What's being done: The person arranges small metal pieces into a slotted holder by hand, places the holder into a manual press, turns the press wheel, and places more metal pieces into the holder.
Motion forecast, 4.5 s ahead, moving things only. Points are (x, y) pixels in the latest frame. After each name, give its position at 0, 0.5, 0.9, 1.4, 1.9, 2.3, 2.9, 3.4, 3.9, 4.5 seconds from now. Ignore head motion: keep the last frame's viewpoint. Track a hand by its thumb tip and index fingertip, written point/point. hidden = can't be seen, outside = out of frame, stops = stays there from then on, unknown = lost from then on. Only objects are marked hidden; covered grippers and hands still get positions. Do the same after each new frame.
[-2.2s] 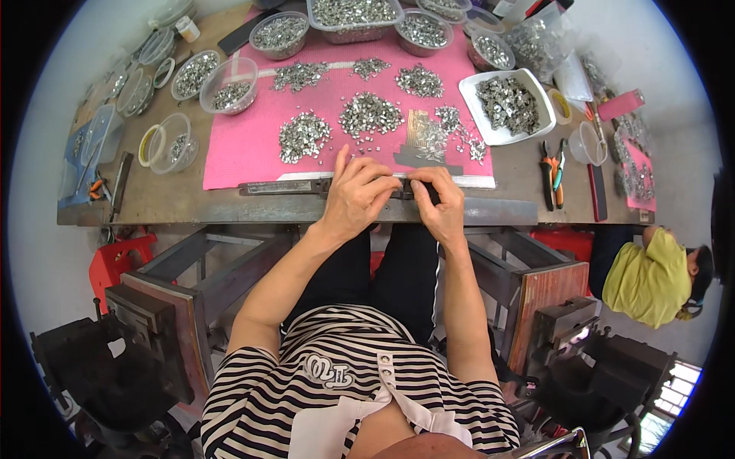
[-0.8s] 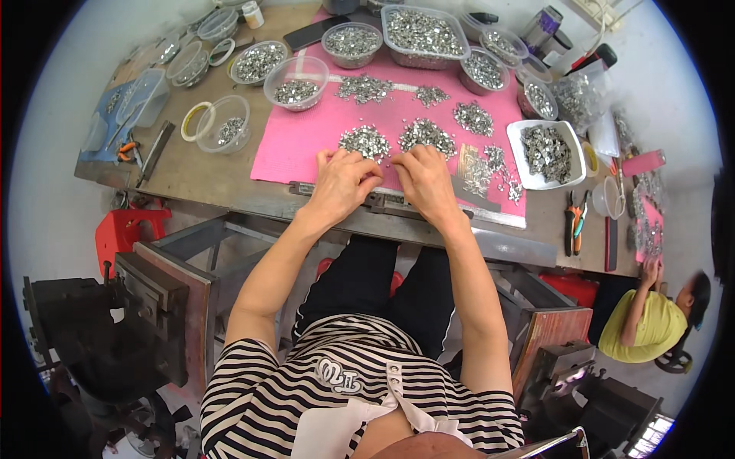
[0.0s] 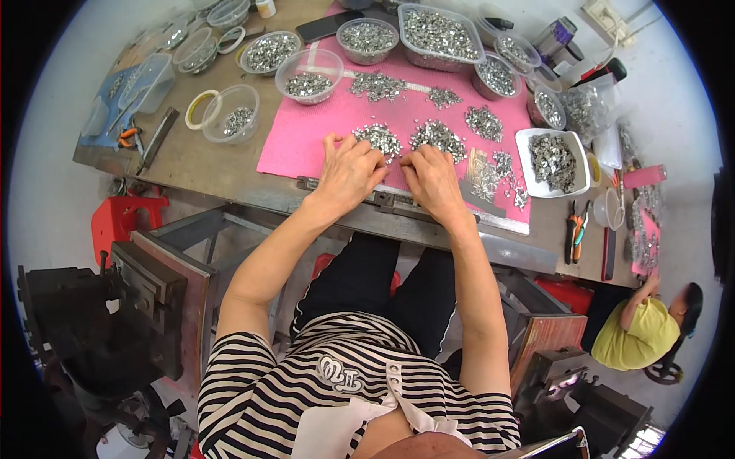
left hand: (383, 171)/(377, 167) (373, 171)/(370, 169) (375, 172)/(374, 169) (377, 173)/(376, 168) (390, 180)/(389, 176) (419, 208)/(419, 202) (402, 188)/(407, 176) (408, 207)/(404, 171) (385, 169)/(385, 164) (390, 170)/(390, 164)
right hand: (406, 169)/(407, 164) (430, 196)/(431, 191) (428, 209)/(428, 204) (407, 157)/(406, 151) (410, 160)/(413, 156) (437, 208)/(441, 204) (432, 189)/(432, 181) (421, 186)/(410, 168) (406, 164)/(405, 159) (408, 168)/(408, 164)

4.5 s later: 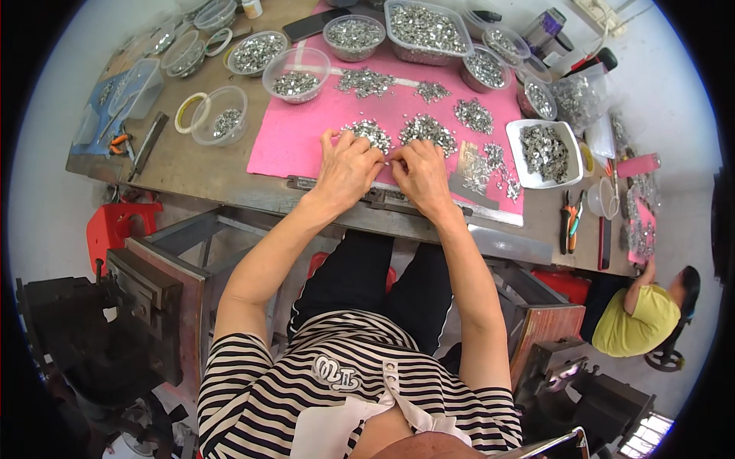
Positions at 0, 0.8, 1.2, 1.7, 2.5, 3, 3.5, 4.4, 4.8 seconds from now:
left hand: (379, 165)/(378, 160) (374, 167)/(376, 163) (376, 165)/(376, 160) (416, 198)/(416, 192) (401, 191)/(400, 186) (406, 204)/(411, 197) (409, 205)/(413, 200) (410, 202)/(412, 197) (409, 200)/(410, 194)
right hand: (396, 163)/(396, 158) (430, 205)/(431, 200) (391, 164)/(391, 160) (438, 200)/(442, 195) (397, 149)/(398, 143) (423, 158)/(426, 155) (391, 147)/(393, 143) (440, 206)/(443, 202) (434, 203)/(441, 199)

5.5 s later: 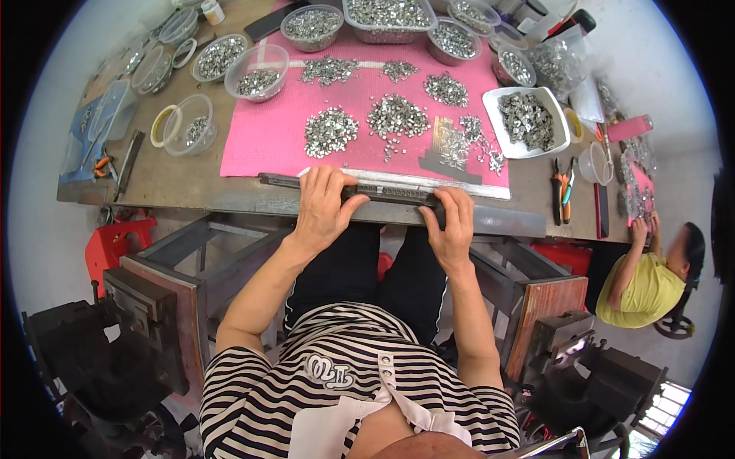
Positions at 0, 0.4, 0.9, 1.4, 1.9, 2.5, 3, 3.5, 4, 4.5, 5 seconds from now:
left hand: (363, 199)/(352, 181) (363, 201)/(352, 186) (347, 166)/(342, 158) (343, 164)/(342, 160) (346, 162)/(346, 158) (345, 162)/(343, 159) (341, 162)/(339, 160) (381, 182)/(379, 178) (367, 151)/(368, 146) (368, 138)/(367, 133) (373, 149)/(371, 145)
right hand: (423, 207)/(436, 191) (424, 207)/(437, 192) (427, 173)/(428, 161) (408, 154)/(408, 148) (559, 443)/(524, 423) outside (539, 438)/(524, 416) (412, 152)/(409, 142) (411, 153)/(405, 146) (411, 157)/(413, 152) (402, 181)/(402, 174)

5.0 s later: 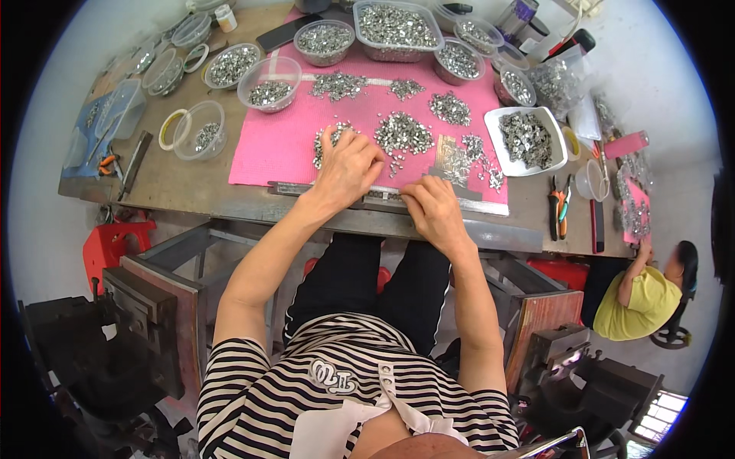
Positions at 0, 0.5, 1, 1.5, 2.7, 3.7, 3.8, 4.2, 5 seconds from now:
left hand: (379, 165)/(377, 160) (388, 198)/(388, 192) (394, 199)/(393, 192) (387, 162)/(389, 157) (382, 161)/(381, 157) (386, 163)/(384, 158) (386, 160)/(384, 156) (387, 158)/(385, 155) (413, 202)/(412, 194)
right hand: (406, 197)/(406, 190) (401, 167)/(406, 165) (408, 195)/(410, 191) (409, 163)/(407, 158) (403, 157)/(405, 156) (421, 202)/(422, 196) (421, 200)/(422, 195) (406, 152)/(407, 149) (429, 202)/(432, 196)

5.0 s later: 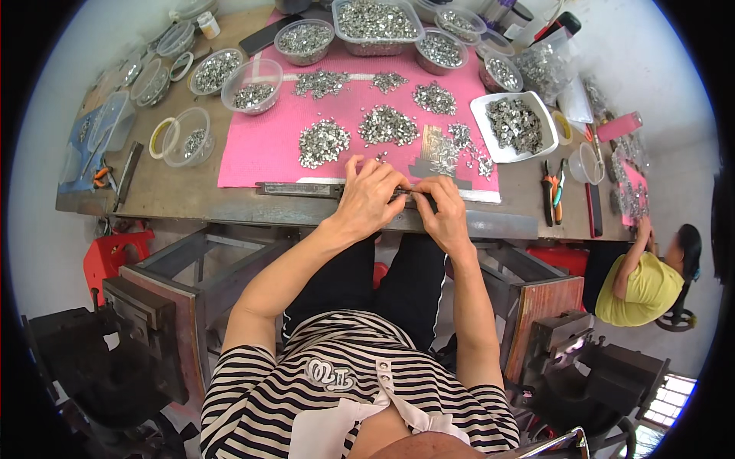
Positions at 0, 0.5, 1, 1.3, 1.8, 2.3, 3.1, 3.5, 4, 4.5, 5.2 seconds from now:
hinged slotted metal holder: (350, 193) (346, 194) (345, 194) (343, 194) (415, 201) (403, 201) (379, 198) stops
left hand: (401, 195)/(400, 186) (303, 192)/(299, 181) (289, 200)/(278, 179) (276, 199)/(269, 181) (399, 208)/(404, 186) (389, 207)/(393, 189) (380, 167)/(372, 161) (369, 169)/(366, 167) (372, 170)/(370, 166) (360, 181)/(358, 179) (371, 199)/(371, 193)
right hand: (418, 193)/(420, 188) (411, 193)/(413, 187) (415, 194)/(416, 187) (417, 190)/(417, 180) (439, 201)/(444, 187) (446, 180)/(446, 176) (417, 171)/(420, 171) (418, 172)/(422, 166) (417, 198)/(421, 194) (414, 202)/(415, 195) (405, 179)/(406, 176)

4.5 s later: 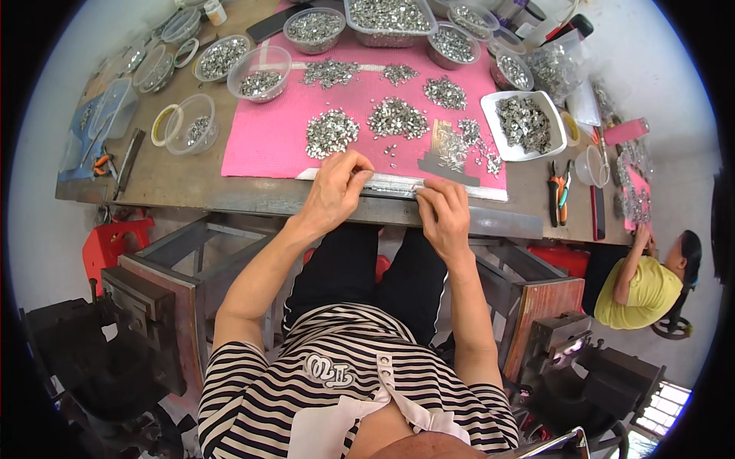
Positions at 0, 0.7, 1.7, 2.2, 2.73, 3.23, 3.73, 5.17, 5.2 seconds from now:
left hand: (368, 174)/(366, 171) (378, 192)/(379, 186) (349, 85)/(344, 82) (350, 86)/(347, 82) (375, 171)/(374, 165) (381, 189)/(381, 182) (381, 194)/(384, 187) (362, 167)/(363, 165) (363, 168)/(363, 165)
right hand: (422, 197)/(423, 190) (413, 174)/(414, 171) (399, 169)/(404, 168) (400, 188)/(402, 185) (396, 188)/(399, 182) (416, 179)/(417, 177) (420, 168)/(422, 164) stops

